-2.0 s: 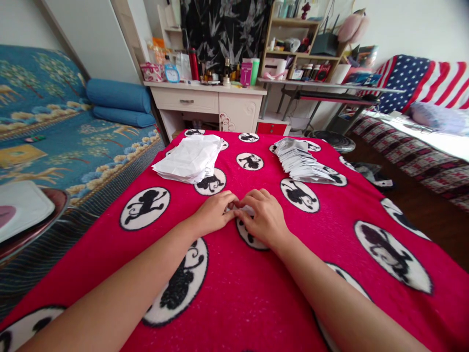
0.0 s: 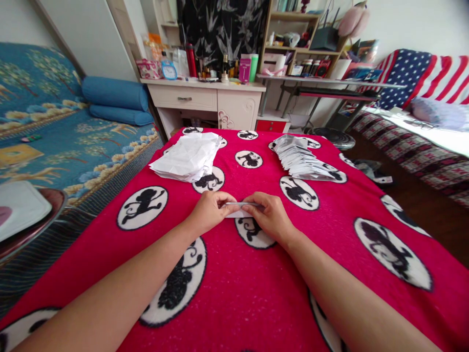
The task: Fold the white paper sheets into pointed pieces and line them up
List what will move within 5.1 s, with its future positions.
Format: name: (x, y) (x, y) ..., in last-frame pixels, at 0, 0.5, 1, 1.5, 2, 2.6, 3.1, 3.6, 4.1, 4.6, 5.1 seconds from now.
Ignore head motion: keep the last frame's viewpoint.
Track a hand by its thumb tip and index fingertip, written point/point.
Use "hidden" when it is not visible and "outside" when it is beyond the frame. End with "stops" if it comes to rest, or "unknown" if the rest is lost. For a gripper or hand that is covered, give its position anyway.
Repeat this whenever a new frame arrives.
folded pointed white paper: (238, 210) (239, 216) (240, 211) (238, 196) (227, 199) (249, 191) (248, 191) (244, 200) (242, 198) (317, 177) (311, 176)
left hand: (239, 206)/(238, 206) (238, 206)/(236, 214) (238, 202)/(221, 211) (237, 195)/(229, 195) (233, 187)/(229, 190) (240, 199)/(235, 210) (229, 196)/(230, 190) (231, 202)/(233, 194) (239, 205)/(236, 194) (233, 197)/(232, 195) (232, 196)/(233, 198)
right hand: (244, 205)/(242, 206) (242, 209)/(245, 218) (248, 203)/(246, 209) (252, 196)/(250, 204) (232, 207)/(237, 214) (256, 189)/(255, 197) (250, 198)/(258, 178) (246, 202)/(249, 187) (258, 196)/(252, 197) (328, 179)/(326, 182) (323, 179)/(321, 180)

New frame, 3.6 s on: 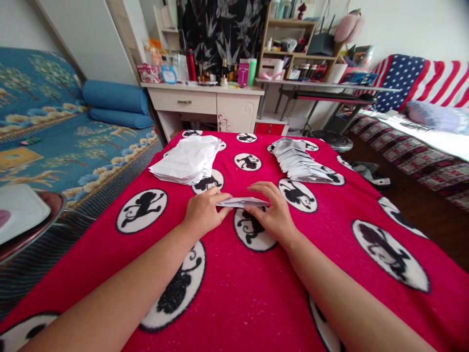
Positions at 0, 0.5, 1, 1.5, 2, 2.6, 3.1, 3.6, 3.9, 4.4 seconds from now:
folded pointed white paper: (243, 202) (241, 201) (315, 179) (309, 178) (304, 180) (311, 180) stops
left hand: (230, 205)/(232, 196) (238, 207)/(235, 197) (232, 200)/(232, 198) (231, 199)/(232, 200) (211, 181)/(212, 175) (192, 178)/(190, 169) (187, 174)/(190, 172) (196, 178)/(191, 172) (191, 176)/(190, 173) (187, 174)/(189, 170)
right hand: (245, 205)/(248, 190) (256, 199)/(251, 200) (326, 182)/(324, 184) (321, 181)/(319, 183) (310, 183)/(307, 184) (279, 193)/(277, 195) (277, 197)/(274, 195) stops

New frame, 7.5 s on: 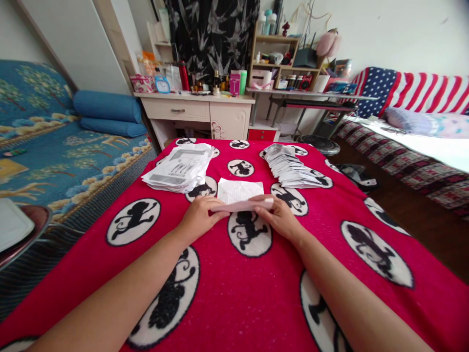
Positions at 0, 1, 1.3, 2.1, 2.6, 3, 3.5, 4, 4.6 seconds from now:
white paper sheet: (240, 198) (239, 199) (237, 200) (239, 201) (241, 199) (246, 199) (248, 197) (232, 213) (230, 205)
left hand: (227, 212)/(230, 210) (240, 218)/(238, 196) (228, 207)/(227, 192) (223, 201)/(220, 185) (224, 198)/(218, 198) (232, 208)/(222, 210) (228, 209)/(216, 214) (227, 204)/(224, 197) (216, 197)/(208, 181)
right hand: (255, 209)/(252, 210) (237, 210)/(240, 191) (253, 198)/(255, 186) (257, 197)/(256, 183) (247, 198)/(247, 194) (250, 197)/(253, 190) (252, 195)/(255, 188) (238, 212)/(239, 197) (250, 205)/(247, 193)

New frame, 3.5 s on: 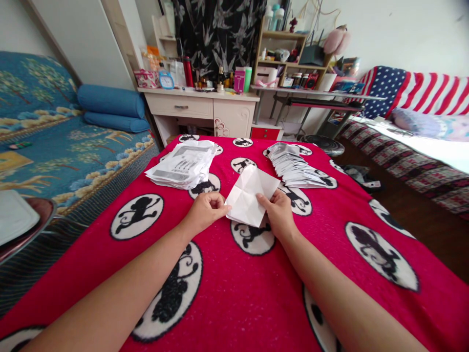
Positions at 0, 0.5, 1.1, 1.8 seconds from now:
white paper sheet: (251, 196) (236, 211) (234, 203) (237, 211)
left hand: (232, 207)/(219, 211) (230, 201)/(228, 194) (219, 194)/(211, 178) (222, 204)/(221, 197)
right hand: (256, 193)/(258, 187) (241, 210)/(242, 195) (254, 203)/(251, 191) (261, 208)/(251, 206)

